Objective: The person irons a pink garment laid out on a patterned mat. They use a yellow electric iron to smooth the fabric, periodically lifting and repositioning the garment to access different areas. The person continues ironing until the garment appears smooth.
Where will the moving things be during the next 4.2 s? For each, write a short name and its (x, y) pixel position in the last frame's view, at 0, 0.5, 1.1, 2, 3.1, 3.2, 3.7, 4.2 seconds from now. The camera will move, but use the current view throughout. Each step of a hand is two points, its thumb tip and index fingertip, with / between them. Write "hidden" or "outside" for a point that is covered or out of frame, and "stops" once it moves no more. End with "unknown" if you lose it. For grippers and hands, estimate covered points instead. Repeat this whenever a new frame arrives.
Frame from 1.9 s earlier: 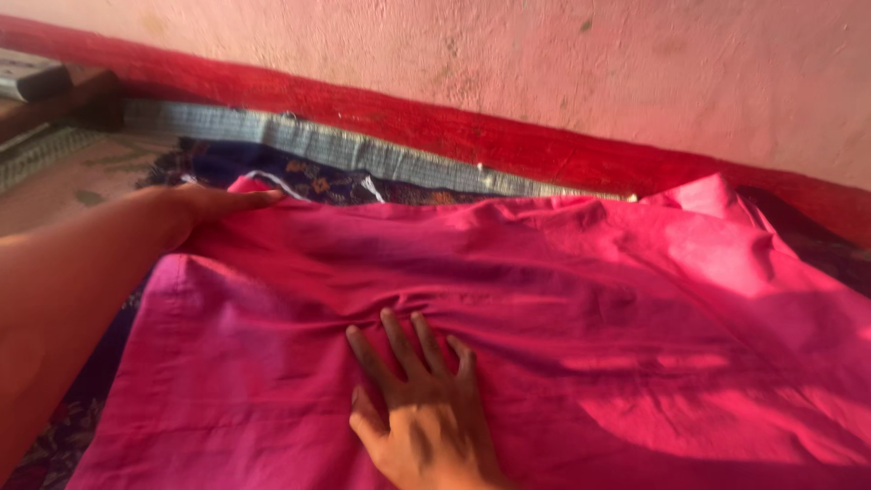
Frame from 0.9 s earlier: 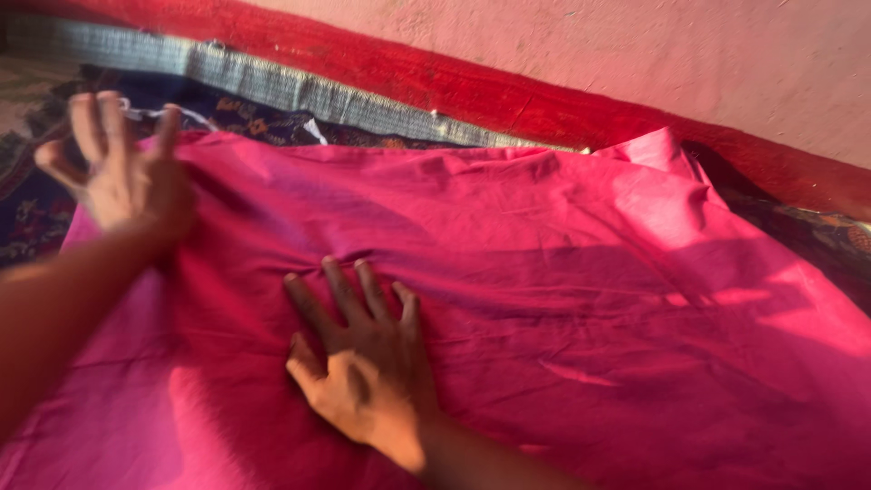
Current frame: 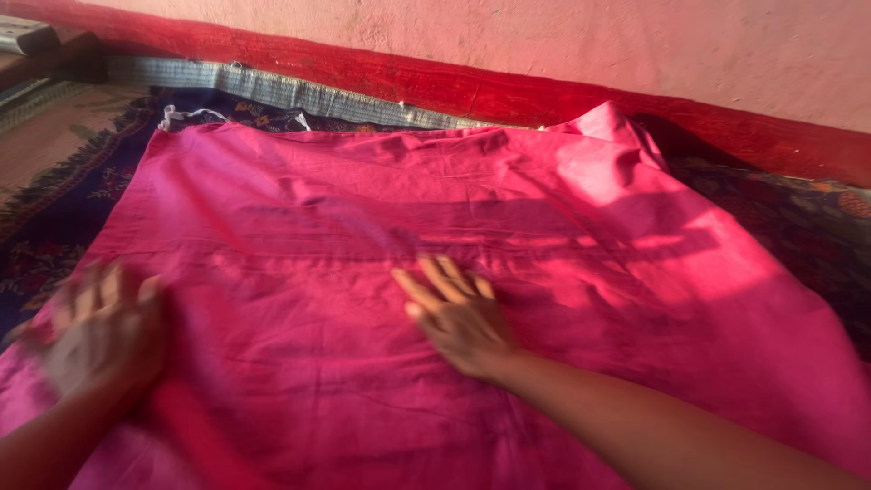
pink garment with drawstring: (476, 279) (467, 302) (471, 291) (410, 313) (533, 294) (543, 307) (635, 252) (635, 252)
left hand: (155, 282)/(116, 262) (36, 409)/outside outside (540, 377)/(535, 348) (619, 411)/(613, 362) (610, 411)/(599, 362) (583, 353)/(562, 297) (592, 228)/(582, 197)
right hand: (413, 308)/(404, 273) (364, 481)/(344, 410) (480, 488)/(409, 427) (813, 489)/(765, 419) outside outside (798, 425)/(798, 378) (672, 289)/(671, 256)

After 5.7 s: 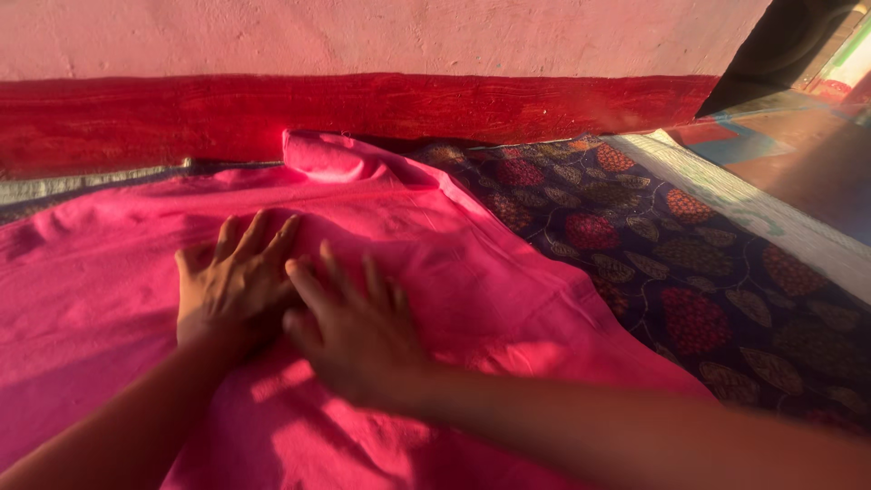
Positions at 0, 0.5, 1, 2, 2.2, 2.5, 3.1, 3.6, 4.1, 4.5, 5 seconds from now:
pink garment with drawstring: (259, 367) (259, 367) (300, 307) (291, 369) (291, 369) (291, 369) (291, 369) (291, 369) (291, 369) (291, 369) hidden
left hand: (306, 273)/(290, 216) (299, 251)/(296, 202) (310, 238)/(304, 188) (310, 223)/(294, 179) (309, 214)/(292, 174) (270, 234)/(263, 197) outside outside unknown
right hand: (299, 316)/(296, 262) (340, 264)/(358, 228) (397, 135)/(424, 159) (338, 324)/(334, 267) (336, 316)/(332, 258) (324, 311)/(320, 257) outside outside unknown

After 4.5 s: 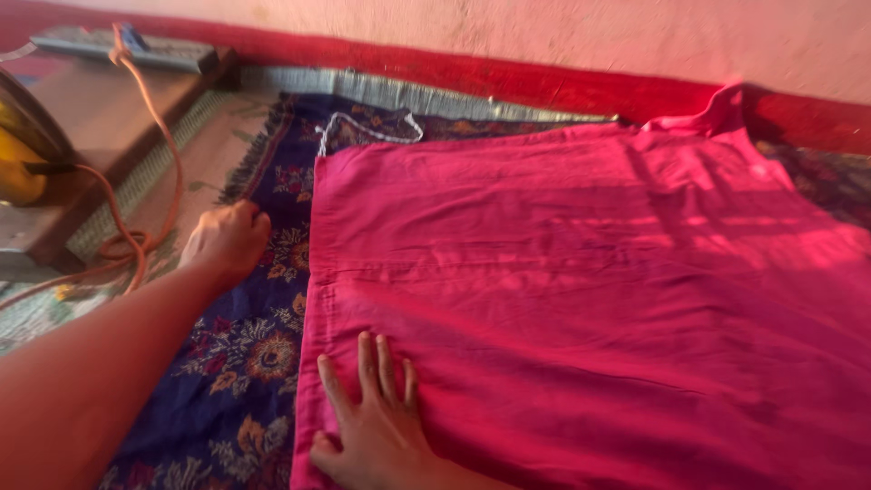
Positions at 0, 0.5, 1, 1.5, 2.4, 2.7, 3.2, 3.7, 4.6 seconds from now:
pink garment with drawstring: (585, 306) (573, 316) (564, 305) (539, 292) (538, 278) stops
yellow electric iron: (24, 143) (24, 143) (24, 143) (24, 143) (24, 143) (24, 143) (24, 143) (24, 143) outside
left hand: (264, 216)/(256, 215) (332, 200)/(323, 170) (351, 185)/(354, 168) (324, 187)/(316, 147) (312, 253)/(299, 212) (264, 267)/(235, 210) (81, 272)/(41, 224) outside outside
right hand: (315, 444)/(328, 353) (317, 371)/(278, 352) (303, 411)/(280, 411) (231, 405)/(230, 406) (324, 310)/(323, 252) (263, 246)/(260, 173) (101, 250)/(90, 167) outside/(0, 143) outside

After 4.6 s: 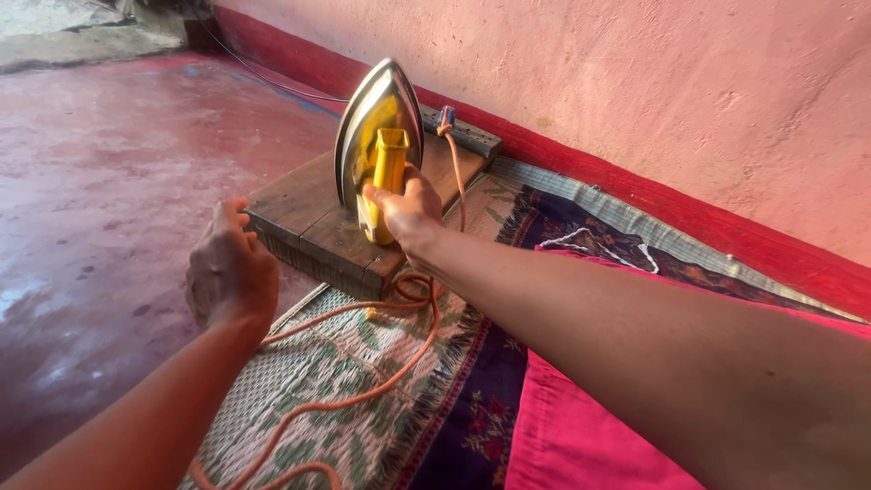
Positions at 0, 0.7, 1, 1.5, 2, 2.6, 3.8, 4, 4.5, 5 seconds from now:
yellow electric iron: (380, 152) (511, 324) (539, 320) (573, 350) (568, 389) (595, 428) outside (558, 452) outside outside
left hand: (245, 236)/(245, 205) (442, 253)/(445, 255) (583, 315)/(561, 329) (671, 356)/(606, 365) (527, 387)/(536, 368) outside outside outside outside (435, 400)/(443, 404)
right hand: (366, 188)/(384, 175) (535, 229)/(528, 256) (605, 214)/(583, 243) (644, 257)/(624, 284) (605, 322)/(605, 327) (637, 370)/(634, 376) (606, 441)/(618, 454) (595, 382)/(609, 395) (563, 428)/(586, 440) (545, 469)/(560, 484)

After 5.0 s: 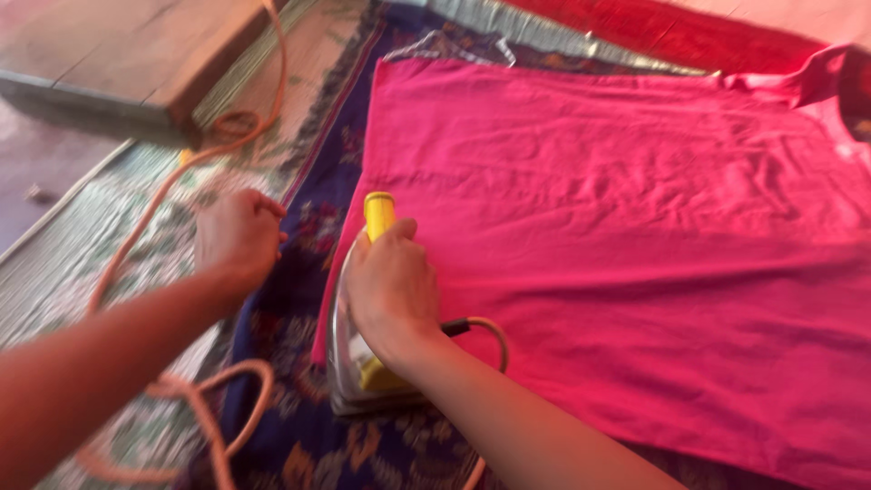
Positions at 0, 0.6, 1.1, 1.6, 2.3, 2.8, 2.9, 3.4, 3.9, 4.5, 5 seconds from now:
yellow electric iron: (381, 313) (445, 290) (437, 166) (417, 118) (433, 149) (423, 110) (431, 130) (412, 72) (476, 175) (480, 91) (511, 170)
left hand: (262, 211)/(279, 217) (393, 187)/(397, 152) (373, 140)/(376, 114) (372, 125)/(369, 107) (359, 114)/(348, 94) (359, 122)/(348, 85) (359, 121)/(346, 85) (360, 121)/(349, 83) (362, 122)/(349, 112) (417, 110)/(405, 77) (436, 111)/(433, 81)
right hand: (364, 238)/(391, 252) (436, 213)/(466, 231) (418, 88)/(439, 96) (402, 45)/(412, 72) (425, 77)/(441, 93) (410, 38)/(428, 54) (414, 60)/(424, 82) (403, 5)/(415, 15) (470, 96)/(492, 106) (471, 27)/(487, 37) (511, 101)/(527, 115)

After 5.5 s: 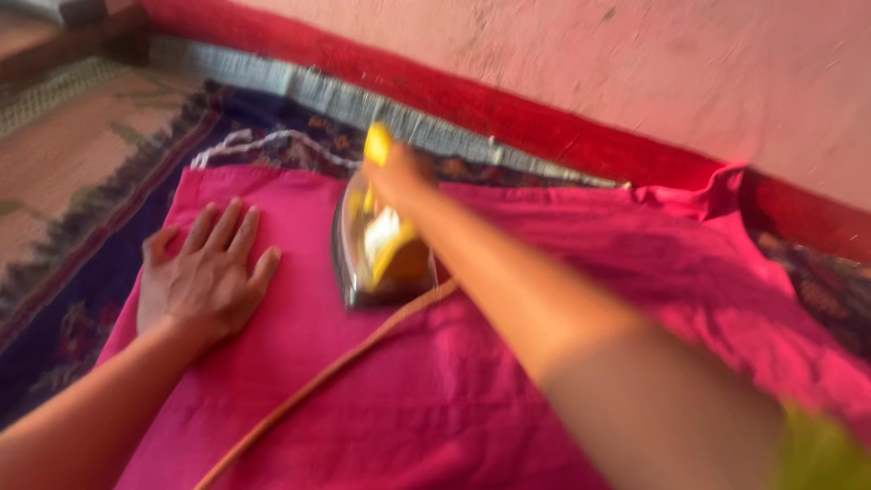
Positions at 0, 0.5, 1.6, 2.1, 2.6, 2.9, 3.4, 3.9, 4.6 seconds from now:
yellow electric iron: (384, 229) (384, 276) (270, 208) (349, 229) (406, 244) (421, 243) (479, 232) (527, 367) (497, 457)
left hand: (271, 265)/(249, 217) (269, 270)/(252, 217) (169, 207)/(177, 169) (175, 206)/(191, 175) (236, 222)/(235, 236) (358, 246)/(342, 209) (343, 241)/(334, 205) (339, 238)/(329, 206) (322, 430)/(331, 362)
right hand: (363, 164)/(379, 176) (371, 203)/(393, 209) (233, 130)/(258, 140) (332, 152)/(354, 168) (400, 175)/(418, 186) (415, 171)/(431, 181) (476, 170)/(487, 187) (527, 290)/(543, 302) (493, 357)/(516, 361)

